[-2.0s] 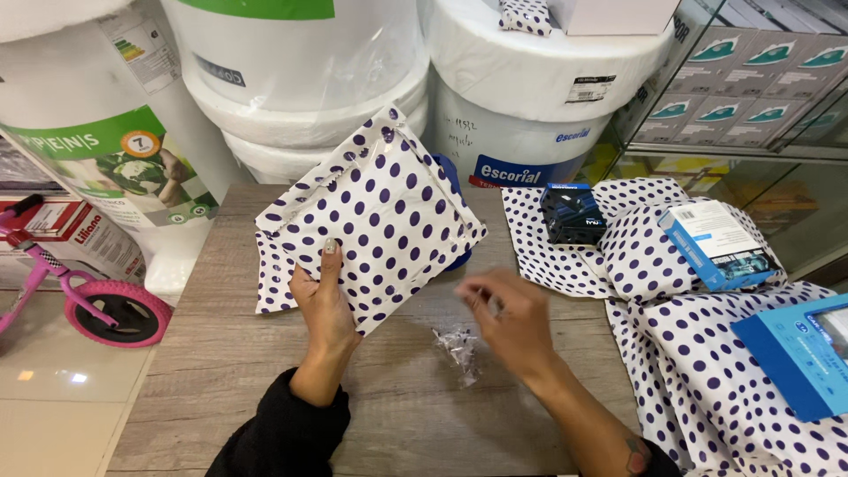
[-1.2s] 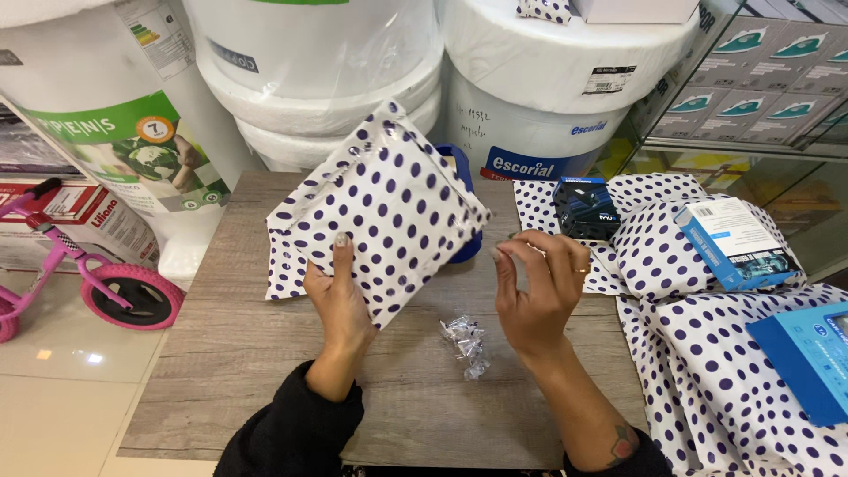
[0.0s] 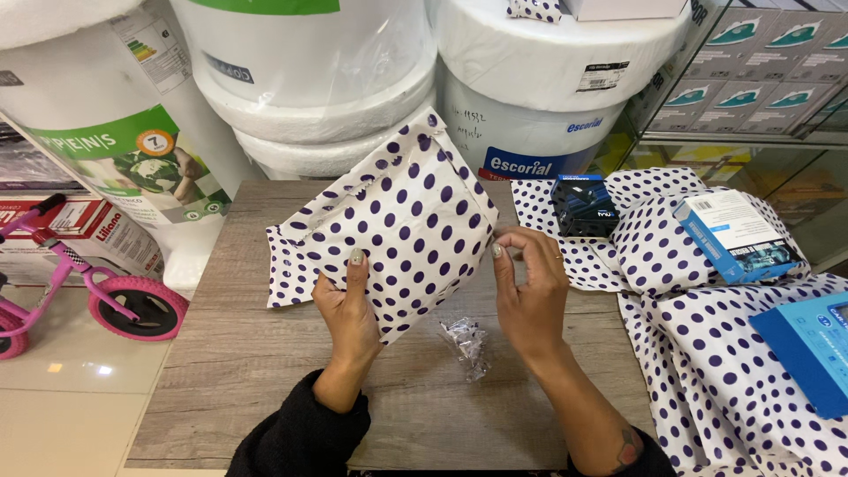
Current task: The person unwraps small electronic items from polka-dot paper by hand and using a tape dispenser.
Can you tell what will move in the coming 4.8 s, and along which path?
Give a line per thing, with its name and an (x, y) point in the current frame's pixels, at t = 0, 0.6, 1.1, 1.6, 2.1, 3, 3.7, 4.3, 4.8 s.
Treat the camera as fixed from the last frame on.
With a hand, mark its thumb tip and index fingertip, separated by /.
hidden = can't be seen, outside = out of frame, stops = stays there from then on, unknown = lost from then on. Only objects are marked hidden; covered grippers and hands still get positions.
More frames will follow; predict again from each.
large polka-dot wrapping paper: (398, 225) (350, 214) (375, 217) (416, 217) (396, 219) (418, 218) (426, 219) (398, 204) (385, 200)
left hand: (347, 248)/(354, 247) (308, 243)/(311, 241) (324, 246)/(337, 244) (389, 267)/(380, 250) (369, 251)/(360, 235) (441, 310)/(414, 265) (436, 312)/(421, 272) (407, 302)/(379, 258) (410, 291)/(372, 242)
right hand: (500, 244)/(496, 245) (514, 251)/(512, 258) (476, 330)/(474, 331) (450, 286)/(456, 273) (451, 291)/(450, 299) (463, 286)/(467, 290) (468, 284)/(469, 299) (494, 291)/(498, 302) (465, 315)/(455, 317)

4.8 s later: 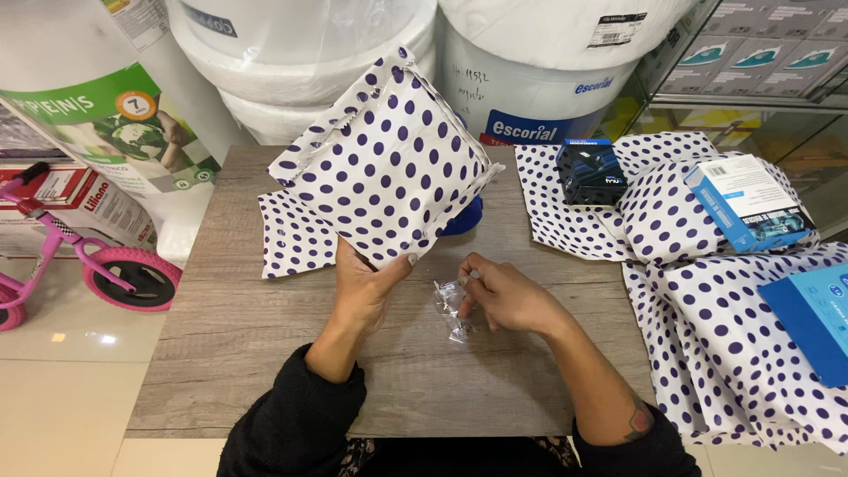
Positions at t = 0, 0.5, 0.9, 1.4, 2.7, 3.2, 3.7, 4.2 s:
large polka-dot wrapping paper: (388, 162) (392, 162) (408, 179) (468, 201) (471, 214) (440, 231) (434, 225) (419, 213)
clump of tape scraps: (452, 307) (452, 306) (450, 323) (460, 345) stops
left hand: (415, 259)/(375, 207) (419, 260)/(377, 210) (394, 231)/(391, 211) (440, 275)/(437, 240) (360, 244)/(412, 213) (402, 239)/(407, 217) (390, 227)/(391, 222) (369, 220)/(372, 217)
right hand: (471, 283)/(461, 285) (461, 294)/(460, 286) (453, 317)/(453, 295) (412, 249)/(423, 232) (415, 257)/(415, 260) (402, 272)/(400, 271) (413, 265)/(410, 271) (405, 277)/(404, 278)

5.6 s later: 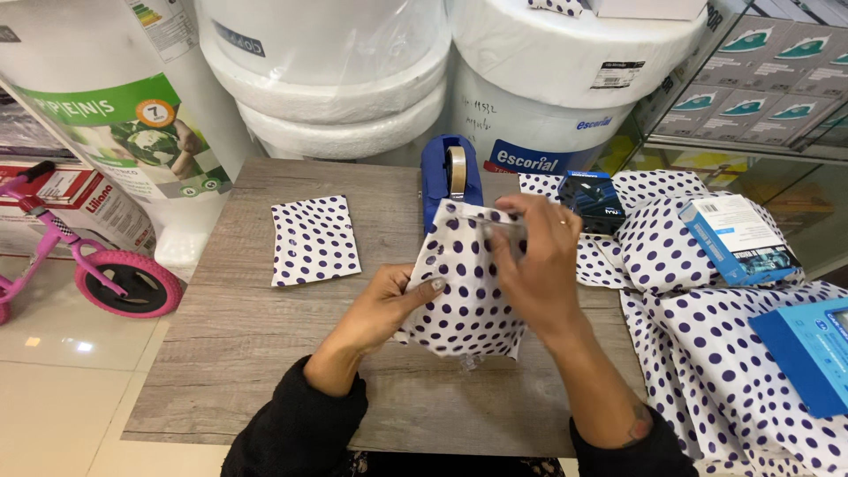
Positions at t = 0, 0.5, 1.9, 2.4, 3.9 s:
large polka-dot wrapping paper: (466, 281) (462, 273) (422, 225) (353, 185) (569, 217)
light blue cable packet: hidden hidden (529, 303) (477, 283) (626, 183)
left hand: (443, 286)/(454, 290) (443, 280)/(456, 264) (378, 256)/(366, 222) (337, 241)/(315, 209) (520, 229)/(554, 195)
right hand: (492, 223)/(497, 207) (442, 262)/(440, 261) (517, 304)/(483, 284) (493, 275)/(498, 237) (610, 217)/(654, 188)

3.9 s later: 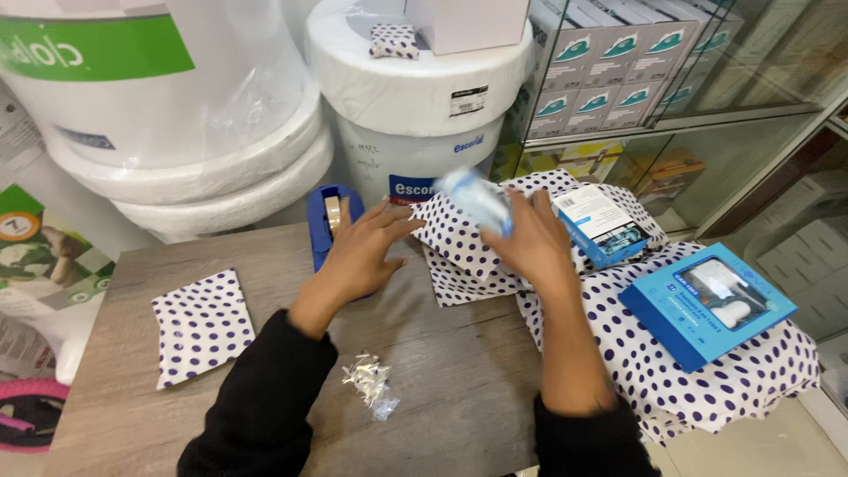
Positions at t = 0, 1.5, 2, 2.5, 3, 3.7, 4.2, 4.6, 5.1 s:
small polka-dot wrapping paper: (203, 325) (332, 282) (316, 297) (319, 311) (299, 303) (238, 297) (293, 291) (331, 328) (328, 335)
clump of tape scraps: (370, 384) (370, 384) (370, 384) (370, 384) (370, 384) (370, 384) (354, 390) (275, 415) (275, 415)
left hand: (400, 264)/(422, 225) (320, 342)/(332, 330) (326, 325)/(326, 307) (333, 332)/(326, 306) (311, 321)/(302, 296) (253, 308)/(242, 296) (275, 313)/(269, 297) (312, 323)/(310, 318) (311, 314)/(312, 331)
right hand: (476, 234)/(509, 198) (380, 299)/(381, 259) (367, 299)/(361, 271) (374, 295)/(369, 301) (362, 311)/(363, 322) (380, 338)/(376, 346) (373, 361)/(378, 373) (358, 307)/(351, 287) (346, 318)/(354, 321)

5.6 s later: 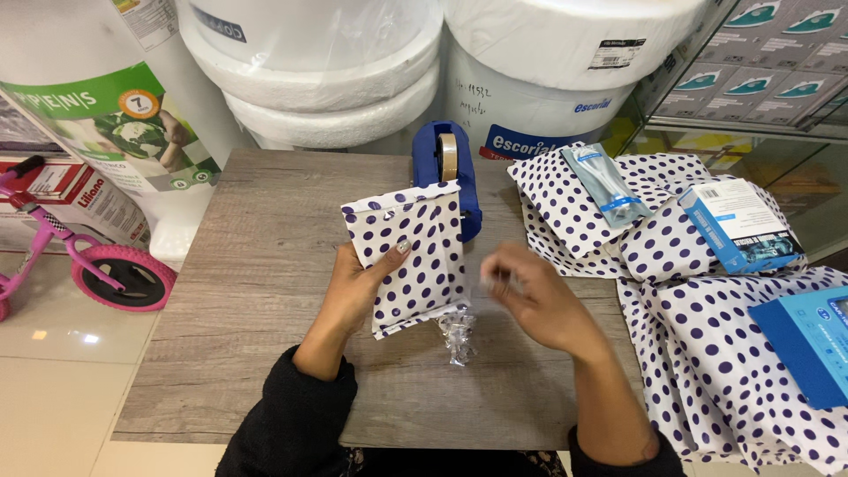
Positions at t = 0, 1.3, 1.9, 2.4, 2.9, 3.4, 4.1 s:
small polka-dot wrapping paper: (411, 258) (475, 235) (425, 221) (409, 212) (461, 227) (401, 206) (409, 220)
left hand: (417, 234)/(412, 248) (433, 262)/(440, 222) (358, 240)/(368, 211) (375, 235)/(356, 200) (420, 250)/(409, 218) (347, 226)/(342, 198) (328, 222)/(356, 203)
right hand: (485, 277)/(484, 291) (452, 255)/(450, 255) (520, 251)/(514, 252) (451, 311)/(465, 318) (441, 276)/(444, 272) (463, 319)/(466, 316) (486, 300)/(452, 282)

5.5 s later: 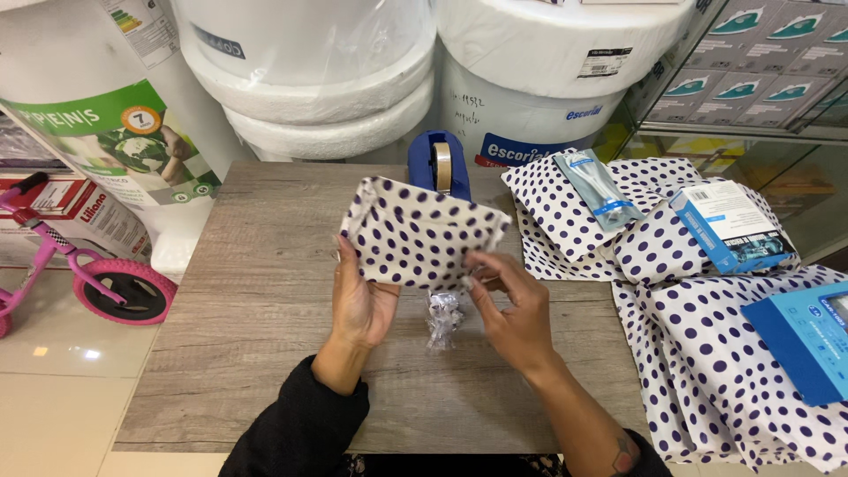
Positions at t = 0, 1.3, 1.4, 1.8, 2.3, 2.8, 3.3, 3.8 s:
small polka-dot wrapping paper: (424, 235) (435, 245) (434, 247) (441, 248) (457, 221) (456, 245) (465, 220) (528, 197)
yellow cable packet: hidden hidden hidden (445, 286) (444, 241) (471, 240) (554, 214) (702, 212)
left hand: (334, 234)/(372, 211) (364, 225)/(373, 220) (347, 227)/(376, 227) (356, 227)/(341, 210) (423, 288)/(426, 256) (433, 262)/(453, 255) (443, 218)/(458, 212) (448, 179)/(452, 177)
right hand: (471, 281)/(469, 256) (513, 269)/(532, 223) (512, 257)/(532, 216) (472, 282)/(489, 244) (457, 291)/(522, 214) (446, 293)/(544, 204) (532, 251)/(547, 229) (681, 227)/(689, 215)

